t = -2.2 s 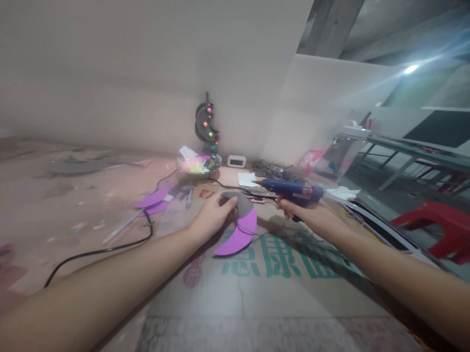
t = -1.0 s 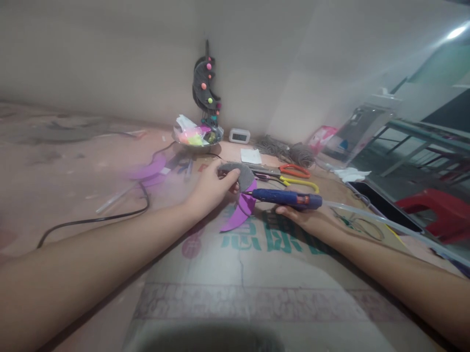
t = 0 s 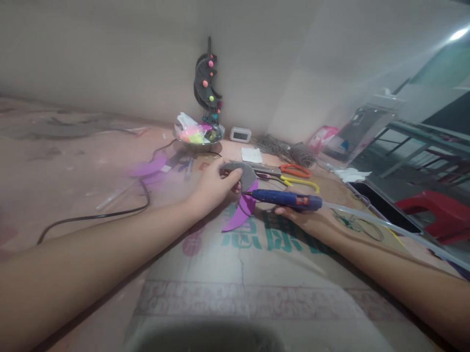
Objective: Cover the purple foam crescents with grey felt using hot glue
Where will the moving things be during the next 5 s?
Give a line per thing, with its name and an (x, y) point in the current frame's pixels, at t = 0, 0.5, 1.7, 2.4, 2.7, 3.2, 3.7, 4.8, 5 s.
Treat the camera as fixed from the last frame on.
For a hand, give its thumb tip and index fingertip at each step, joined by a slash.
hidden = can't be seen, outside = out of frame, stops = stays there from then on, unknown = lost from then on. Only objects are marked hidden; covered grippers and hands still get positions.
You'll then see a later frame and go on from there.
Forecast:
blue hot glue gun: (287, 199) (288, 199) (293, 194) (296, 191) (297, 189) (297, 188) (299, 180) (264, 144) (267, 144)
right hand: (272, 208)/(285, 208) (273, 207)/(285, 208) (279, 201)/(287, 202) (280, 198)/(284, 197) (282, 196)/(288, 196) (282, 194)/(283, 192) (288, 186)/(289, 198) (263, 152)/(265, 155) (267, 152)/(271, 152)

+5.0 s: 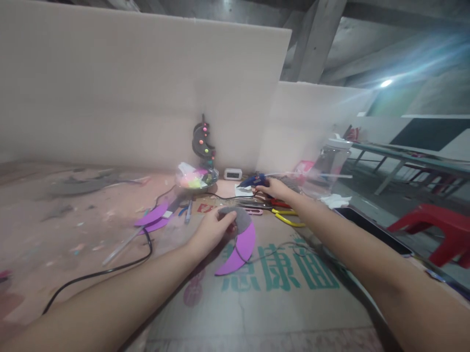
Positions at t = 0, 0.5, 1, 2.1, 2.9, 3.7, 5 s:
purple foam crescent partly covered in grey: (246, 236) (247, 233) (250, 232) (246, 233) (249, 239) (250, 242) (253, 246)
left hand: (238, 213)/(235, 219) (238, 210)/(235, 219) (243, 215)/(239, 229) (237, 214)/(233, 230) (244, 221)/(238, 237) (244, 224)/(238, 240) (248, 230)/(243, 241)
right hand: (257, 188)/(260, 187) (261, 213)/(257, 212) (254, 229)/(260, 238) (264, 226)/(264, 229) (266, 221)/(263, 223) stops

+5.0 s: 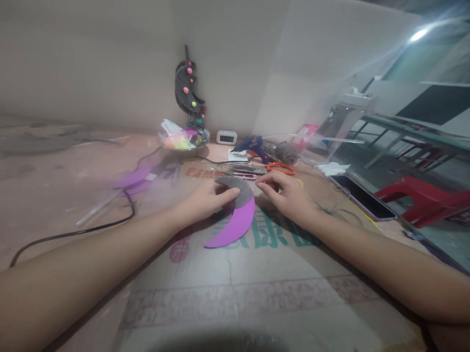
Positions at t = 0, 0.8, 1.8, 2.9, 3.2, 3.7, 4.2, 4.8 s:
purple foam crescent partly covered in grey: (244, 208) (242, 203) (245, 202) (242, 196) stops
right hand: (261, 184)/(258, 186) (270, 176)/(263, 163) (252, 188)/(259, 199) (265, 170)/(260, 178) (264, 170)/(258, 177) (260, 176)/(253, 178) (255, 180)/(253, 186) (252, 185)/(254, 192)

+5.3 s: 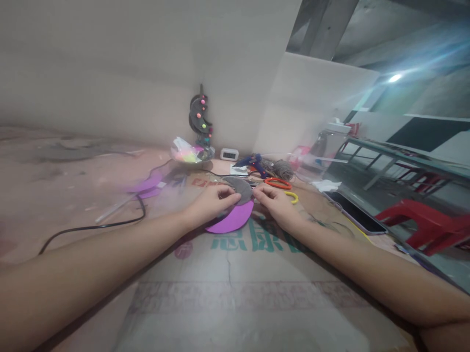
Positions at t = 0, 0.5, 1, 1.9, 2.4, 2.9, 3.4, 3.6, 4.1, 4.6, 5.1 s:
right hand: (253, 190)/(253, 198) (268, 179)/(268, 190) (267, 181)/(265, 190) (255, 192)/(254, 202) (255, 191)/(254, 203) (253, 192)/(250, 201) (253, 195)/(252, 191) (252, 197)/(249, 197) (251, 197)/(253, 200) (257, 190)/(250, 196) (249, 201)/(254, 207)

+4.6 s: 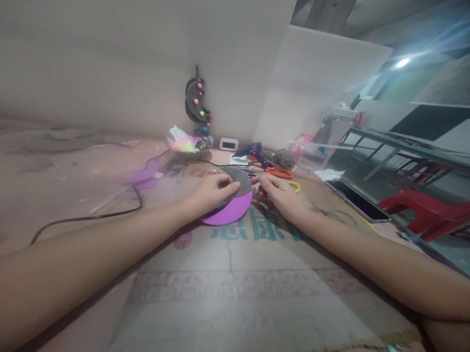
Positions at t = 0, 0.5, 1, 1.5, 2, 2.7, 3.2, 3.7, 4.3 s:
right hand: (258, 177)/(252, 185) (251, 189)/(256, 196) (250, 189)/(255, 195) (252, 187)/(255, 194) (253, 185)/(255, 192) (251, 187)/(253, 192) (255, 183)/(256, 190) (261, 178)/(260, 186) (250, 189)/(257, 199)

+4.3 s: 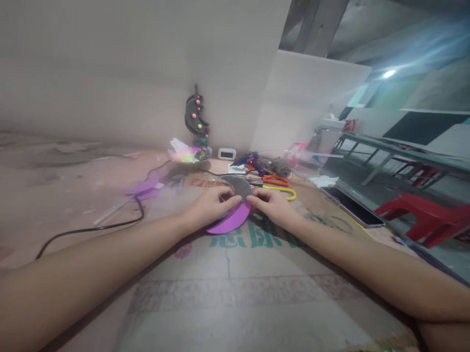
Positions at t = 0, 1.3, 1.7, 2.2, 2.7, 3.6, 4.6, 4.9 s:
purple foam crescent partly covered in grey: (243, 202) (240, 196) (238, 195) (237, 193) (259, 180) (240, 180) (243, 188) (243, 189)
left hand: (242, 198)/(232, 207) (238, 191)/(228, 201) (236, 189)/(227, 198) (234, 186)/(226, 195) (236, 187)/(230, 198) (227, 179)/(225, 188) (231, 183)/(229, 190) (232, 183)/(233, 188)
right hand: (247, 198)/(254, 207) (256, 184)/(252, 186) (253, 187)/(249, 187) (246, 202)/(242, 203) (263, 182)/(267, 196) (254, 206)/(252, 207) (257, 169)/(258, 163) (247, 169)/(251, 167)

